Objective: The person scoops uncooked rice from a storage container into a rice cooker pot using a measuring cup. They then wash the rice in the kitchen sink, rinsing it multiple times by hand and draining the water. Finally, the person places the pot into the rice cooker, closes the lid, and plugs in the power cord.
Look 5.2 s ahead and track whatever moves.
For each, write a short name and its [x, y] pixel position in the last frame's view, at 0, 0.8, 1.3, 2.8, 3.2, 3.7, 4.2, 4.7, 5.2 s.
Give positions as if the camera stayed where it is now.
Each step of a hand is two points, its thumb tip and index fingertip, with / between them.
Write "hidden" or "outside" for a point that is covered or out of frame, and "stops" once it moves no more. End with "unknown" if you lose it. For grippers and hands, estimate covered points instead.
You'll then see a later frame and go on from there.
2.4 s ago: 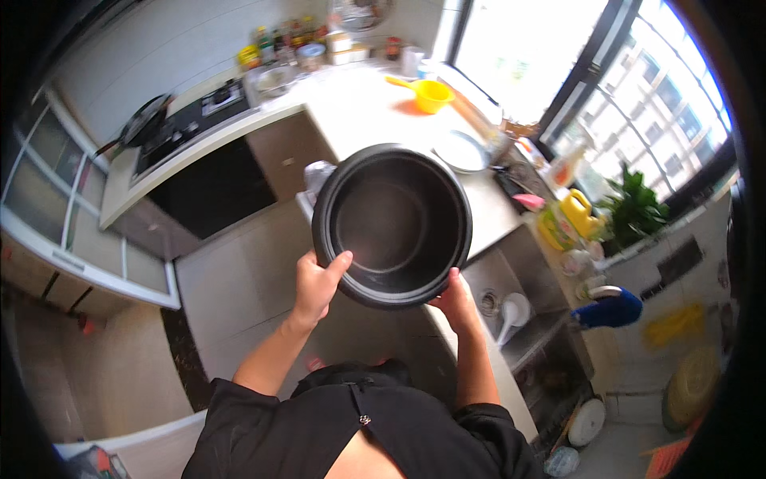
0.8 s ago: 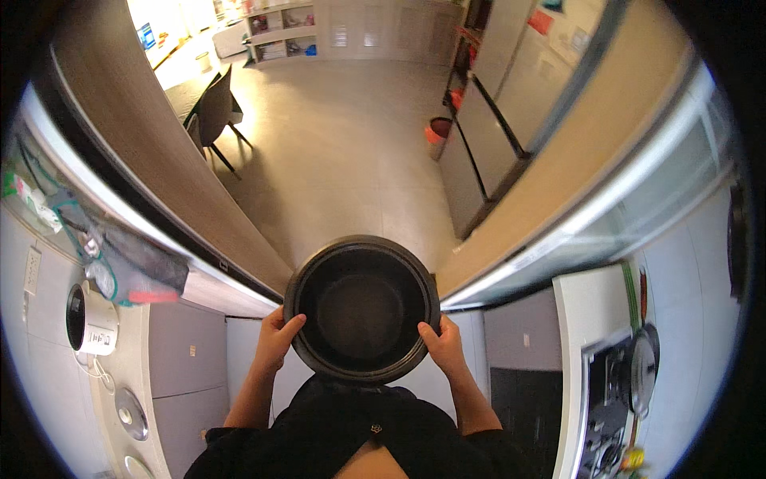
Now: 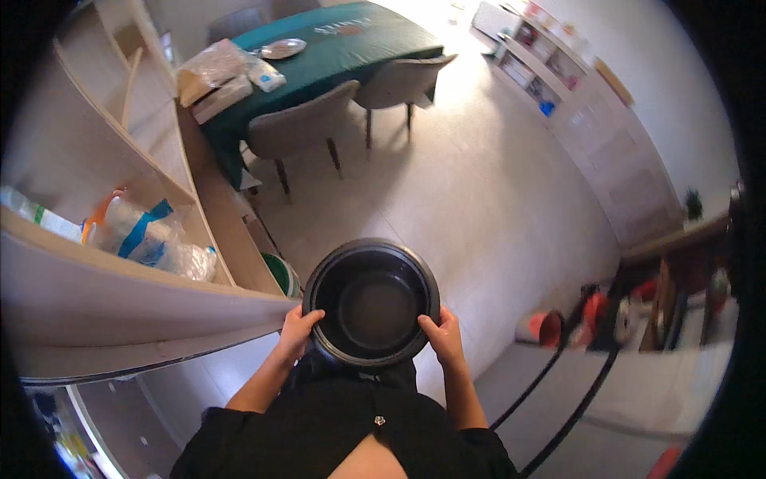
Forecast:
black rice cooker pot: [371, 302] [311, 231] [325, 246] [332, 282] [330, 287] stops
green bucket lid: [275, 274] [275, 274] [275, 274] [260, 231] [253, 227] [250, 238] [245, 232] [242, 225] [250, 230]
left hand: [320, 315]/[322, 309] [305, 268]/[301, 269] [345, 268]/[342, 272] [353, 291]/[350, 295] stops
right hand: [417, 320]/[416, 313] [329, 200]/[329, 199] [305, 208]/[310, 208] [262, 210]/[257, 213] [268, 216]/[261, 211] [261, 230]/[257, 228] [258, 223]/[255, 221] [253, 224]/[249, 219] [261, 254]/[258, 256]

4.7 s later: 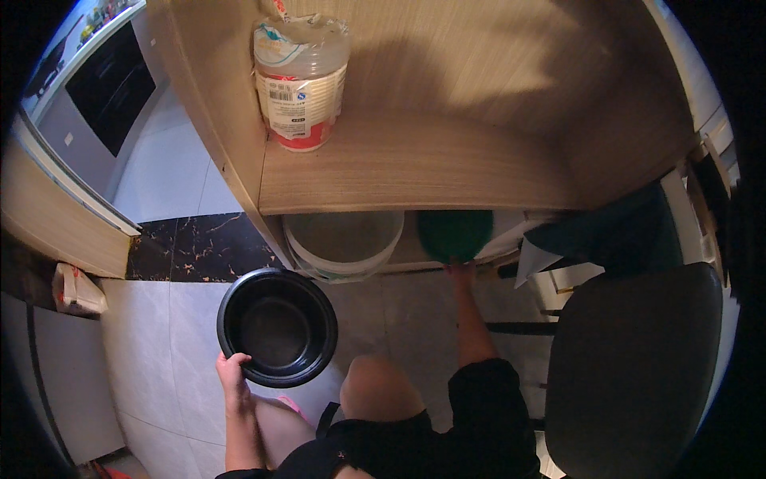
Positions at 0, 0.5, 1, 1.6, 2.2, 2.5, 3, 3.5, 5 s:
black rice cooker pot: [278, 327] [267, 328] [230, 335] [235, 339] [246, 330] [250, 332] [256, 331] stops
white plastic rice bucket: [343, 241] [334, 242] [341, 271] [342, 252] [352, 253] [339, 252] [342, 251] [346, 250] [335, 246]
left hand: [244, 358]/[240, 347] [240, 360]/[234, 350] [208, 370]/[202, 361] [211, 375]/[205, 365] [220, 367]/[213, 354] [223, 367]/[217, 354] [229, 365]/[222, 352] stops
right hand: [450, 252]/[459, 250] [395, 236]/[396, 233] [386, 308]/[386, 291] [381, 284]/[382, 267] [385, 278]/[396, 262] [382, 276]/[393, 260] [387, 275]/[391, 258] [385, 271]/[397, 253] [373, 239]/[369, 227]

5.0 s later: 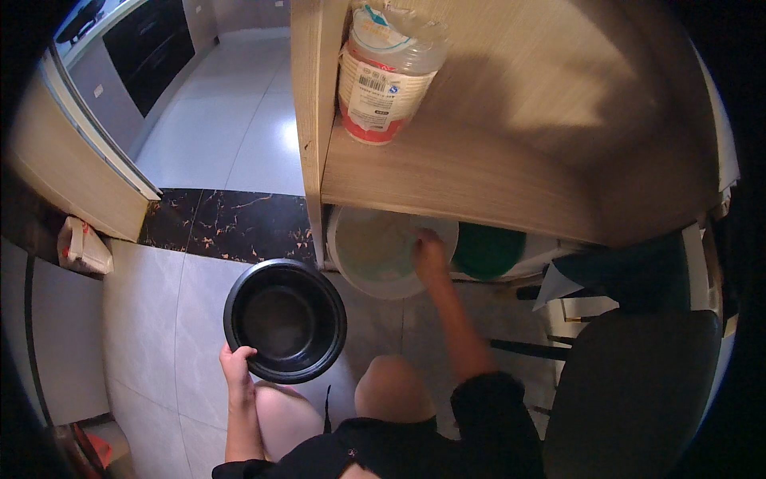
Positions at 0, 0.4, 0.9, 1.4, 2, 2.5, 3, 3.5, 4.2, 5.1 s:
black rice cooker pot: [285, 321] [286, 328] [297, 325] [310, 325] [302, 330] [300, 333] [296, 328] stops
translucent measuring cup: [405, 234] hidden hidden hidden [372, 234] [373, 234] [317, 319] [285, 304] hidden [360, 222]
left hand: [251, 350]/[247, 337] [252, 356]/[248, 343] [262, 351]/[260, 340] [277, 349]/[276, 334] [266, 354]/[265, 342] [260, 345]/[261, 339] [258, 351]/[259, 345] stops
right hand: [417, 243]/[415, 231] [392, 245]/[389, 235] [390, 216]/[394, 210] [369, 244]/[371, 244] [367, 234]/[364, 237] [394, 246]/[389, 254] [326, 335]/[329, 335] [306, 335]/[309, 333] [394, 234]/[396, 235] [376, 232]/[373, 234]

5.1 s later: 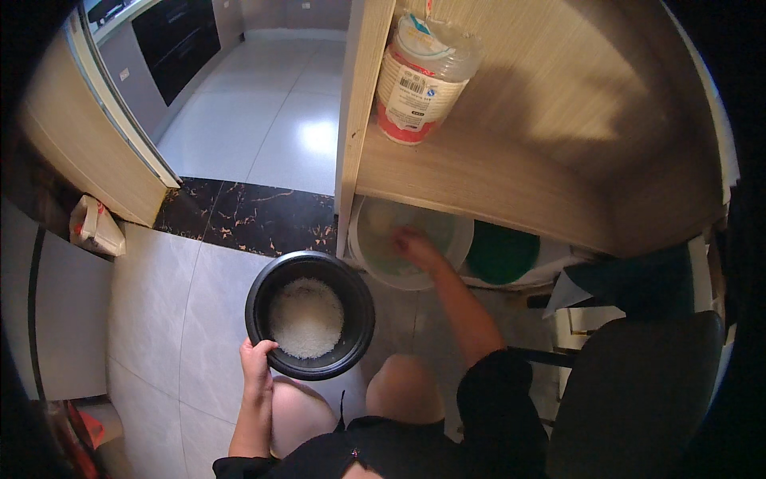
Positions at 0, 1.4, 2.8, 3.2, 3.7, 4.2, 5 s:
black rice cooker pot: [310, 315] [301, 313] [288, 305] [288, 302] [284, 302] stops
green bucket lid: [503, 250] [503, 250] [503, 250] [503, 250] [503, 250] [493, 249] [509, 279]
white plastic rice bucket: [410, 241] [410, 241] [410, 241] [411, 243] [411, 237] [393, 246] [393, 246]
translucent measuring cup: [382, 220] [313, 302] [421, 235] hidden hidden hidden hidden
left hand: [272, 343]/[271, 336] [270, 346]/[265, 340] [258, 345]/[251, 341] stops
right hand: [396, 231]/[394, 233] [339, 308]/[338, 315] [426, 252]/[430, 249] [429, 274]/[428, 265] [431, 250]/[424, 251] [494, 272]/[497, 272] [540, 306]/[531, 299]

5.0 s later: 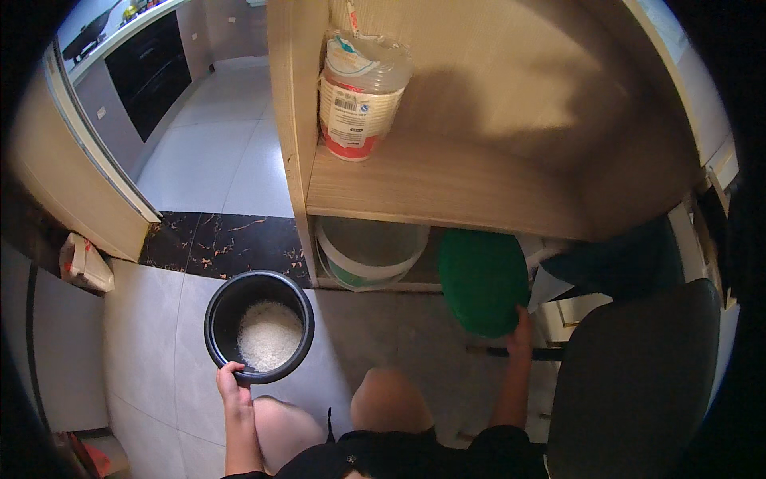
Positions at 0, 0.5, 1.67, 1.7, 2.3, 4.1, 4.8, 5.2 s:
black rice cooker pot: [260, 327] [259, 328] [194, 386] [184, 392] [69, 191] outside outside outside
green bucket lid: [483, 280] [374, 235] [362, 244] [362, 244] [362, 244] hidden hidden hidden
left hand: [238, 365]/[232, 363] [237, 368]/[231, 364] [166, 449]/[156, 436] [154, 455]/[144, 440] unknown
right hand: [519, 304]/[509, 298] [419, 236]/[418, 241] [258, 402]/[264, 388] [251, 410]/[256, 398] [77, 207]/[88, 210] outside outside outside

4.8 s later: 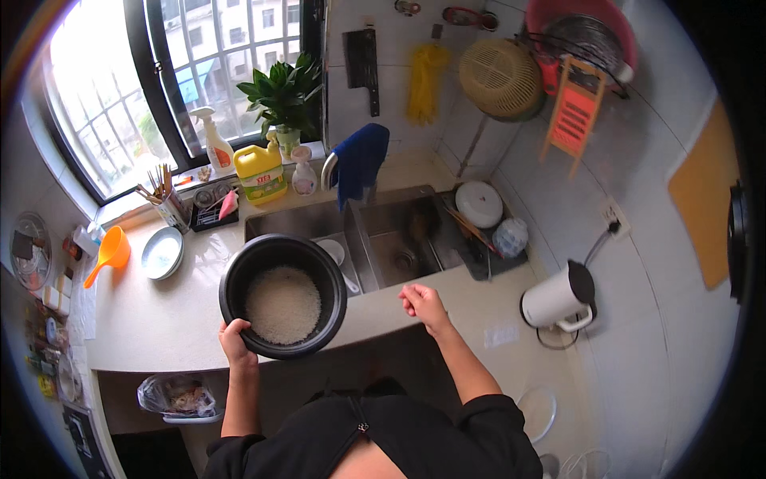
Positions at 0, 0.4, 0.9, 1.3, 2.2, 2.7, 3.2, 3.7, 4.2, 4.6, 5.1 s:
black rice cooker pot: [284, 297] [290, 260] [300, 252] [308, 253] [319, 253] [314, 258] [323, 251] [311, 248] [314, 250] [311, 256] [308, 259]
left hand: [246, 324]/[241, 318] [258, 284]/[256, 283] [273, 270]/[271, 268] [281, 270]/[281, 267] [291, 271]/[289, 268] [286, 275]/[285, 272] [286, 269]/[281, 267] [295, 279]/[303, 280] [301, 281]/[309, 282] [300, 289]/[305, 289] [296, 298]/[300, 296]
right hand: [403, 287]/[399, 298] [399, 193]/[395, 199] [370, 171]/[364, 170] [377, 166]/[373, 166] [344, 145]/[345, 142] [359, 184]/[358, 174] [354, 263]/[354, 264] [391, 205]/[387, 206] [390, 175]/[388, 178] [327, 256]/[325, 246] [318, 271]/[315, 267]

